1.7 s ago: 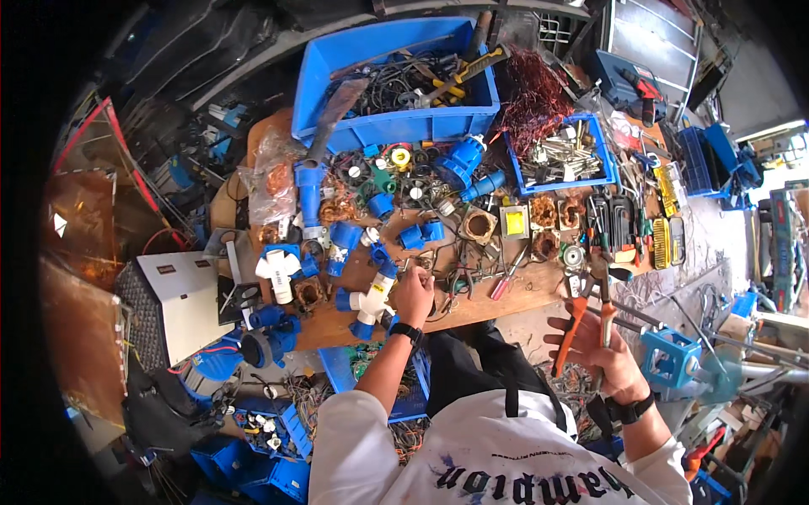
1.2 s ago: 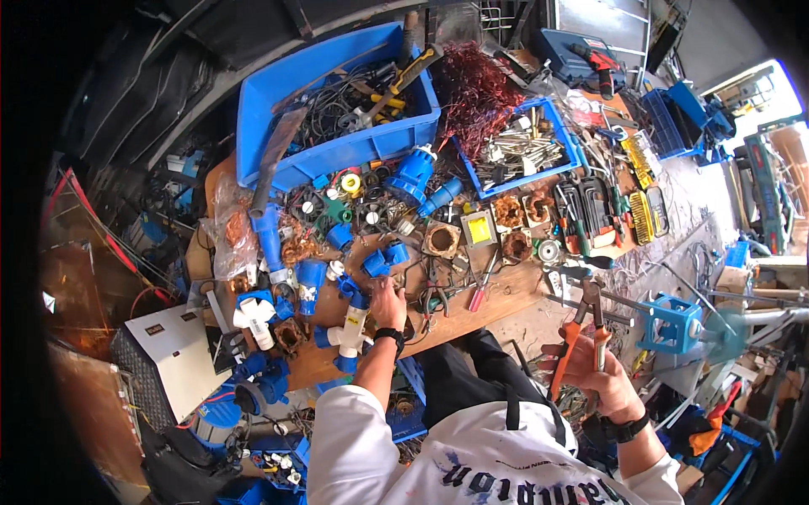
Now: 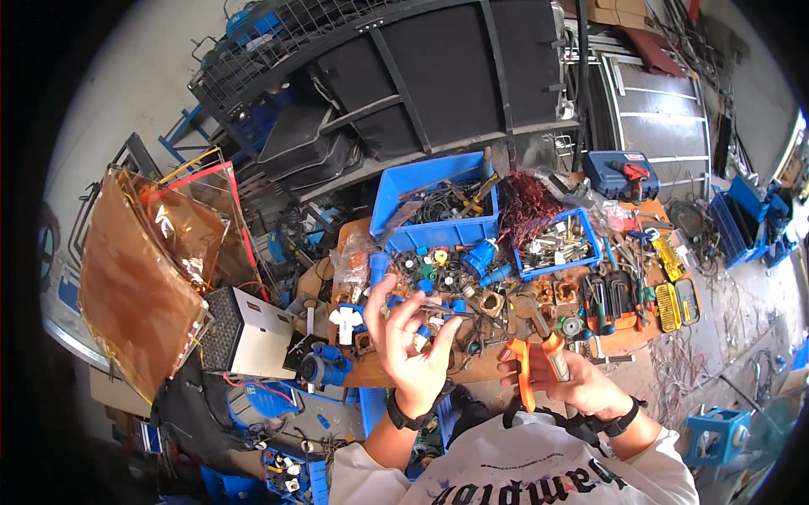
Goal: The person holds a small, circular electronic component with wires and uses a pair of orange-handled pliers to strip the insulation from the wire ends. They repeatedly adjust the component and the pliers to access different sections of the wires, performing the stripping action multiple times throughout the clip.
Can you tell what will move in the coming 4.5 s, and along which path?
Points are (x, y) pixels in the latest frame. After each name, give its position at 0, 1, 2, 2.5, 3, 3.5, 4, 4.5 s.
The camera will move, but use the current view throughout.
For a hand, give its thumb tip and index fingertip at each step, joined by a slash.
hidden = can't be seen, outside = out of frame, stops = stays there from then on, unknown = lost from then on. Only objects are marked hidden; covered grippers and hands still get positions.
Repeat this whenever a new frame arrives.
orange-handled pliers: (537, 343) (535, 364) (534, 370) (530, 369) (530, 364) (529, 362) (533, 368) (530, 371)
small round component with wires: (432, 311) (479, 322) (499, 328) (505, 329) (503, 323) (495, 326) (493, 333) (496, 339)
left hand: (461, 319)/(423, 296) (483, 329)/(470, 319) (491, 342)/(505, 334) (489, 342)/(501, 336) (488, 339)/(501, 312) (490, 338)/(483, 309) (506, 356)/(488, 300) (504, 347)/(502, 305)
right hand: (534, 393)/(514, 351) (544, 411)/(514, 371) (541, 416)/(516, 381) (541, 416)/(522, 376) (545, 409)/(533, 351) (540, 406)/(532, 382) (527, 408)/(518, 380) (518, 398)/(512, 376)

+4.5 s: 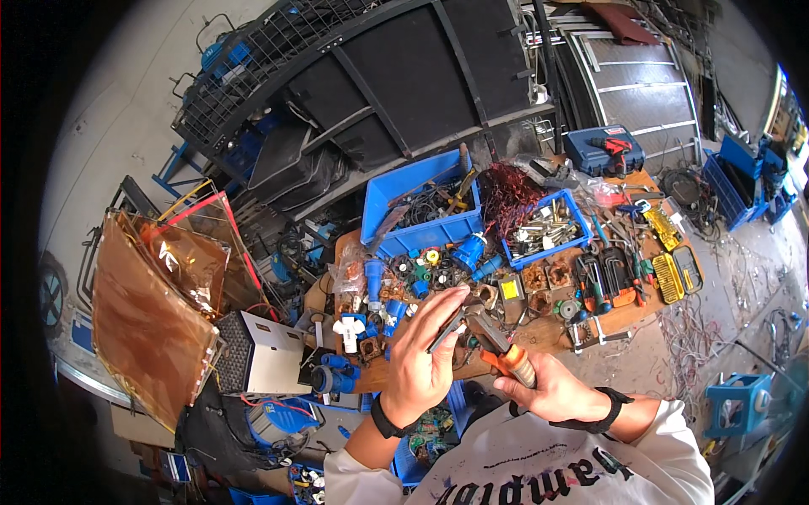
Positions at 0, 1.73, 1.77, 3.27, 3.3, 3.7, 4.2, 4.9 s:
left hand: (455, 332)/(458, 293) (444, 335)/(446, 308) (443, 335)/(446, 308) (470, 323)/(452, 291) (470, 322)/(452, 291) (468, 317)/(450, 290) (458, 317)/(443, 288) (462, 321)/(447, 291)
right hand: (495, 384)/(490, 363) (498, 400)/(491, 371) (501, 402)/(494, 375) (507, 395)/(513, 391) (508, 395)/(513, 391) (502, 393)/(501, 373) (508, 397)/(509, 387) (522, 392)/(512, 374)

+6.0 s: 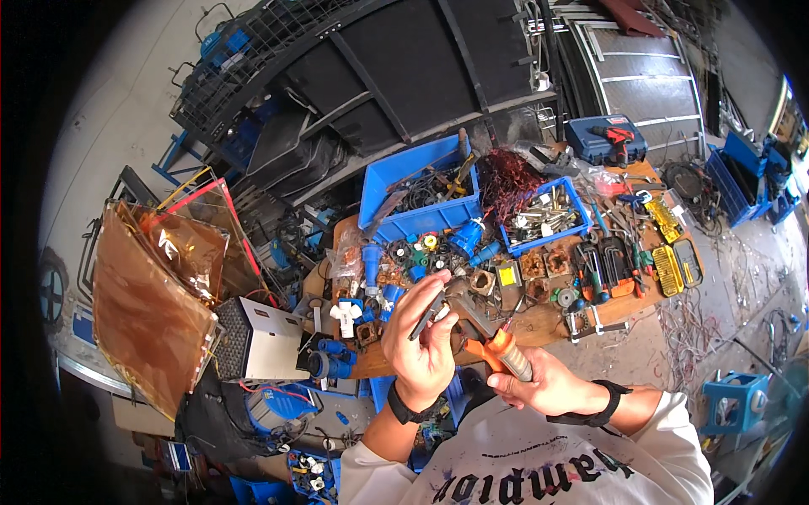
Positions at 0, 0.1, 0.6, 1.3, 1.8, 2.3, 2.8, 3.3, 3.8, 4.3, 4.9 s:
orange-handled pliers: (492, 342) (489, 338) (493, 337) (499, 326) (486, 318) (475, 315) (467, 316) (434, 316) (409, 338) (405, 330) (421, 345)
small round component with wires: (436, 309) (430, 305) (431, 301) (439, 309) (437, 295) (418, 301) (413, 305) (368, 311) (352, 321) (321, 304) (307, 321)
left hand: (454, 308)/(437, 282) (446, 306)/(430, 277) (446, 304)/(432, 272) (455, 306)/(440, 275) (451, 295)/(441, 268) (432, 298)/(417, 271) (424, 305)/(412, 280) (381, 310)/(361, 287) (361, 321)/(346, 302) (324, 305)/(318, 286) (320, 331)/(310, 303)
right hand: (488, 382)/(497, 385) (490, 381)/(499, 383) (505, 387)/(492, 376) (505, 361)/(511, 350) (492, 346)/(502, 329) (483, 354)/(492, 351) (475, 347)/(488, 343) (446, 336)/(459, 322) (411, 367)/(434, 359) (410, 357)/(422, 371) (412, 378)/(419, 374)

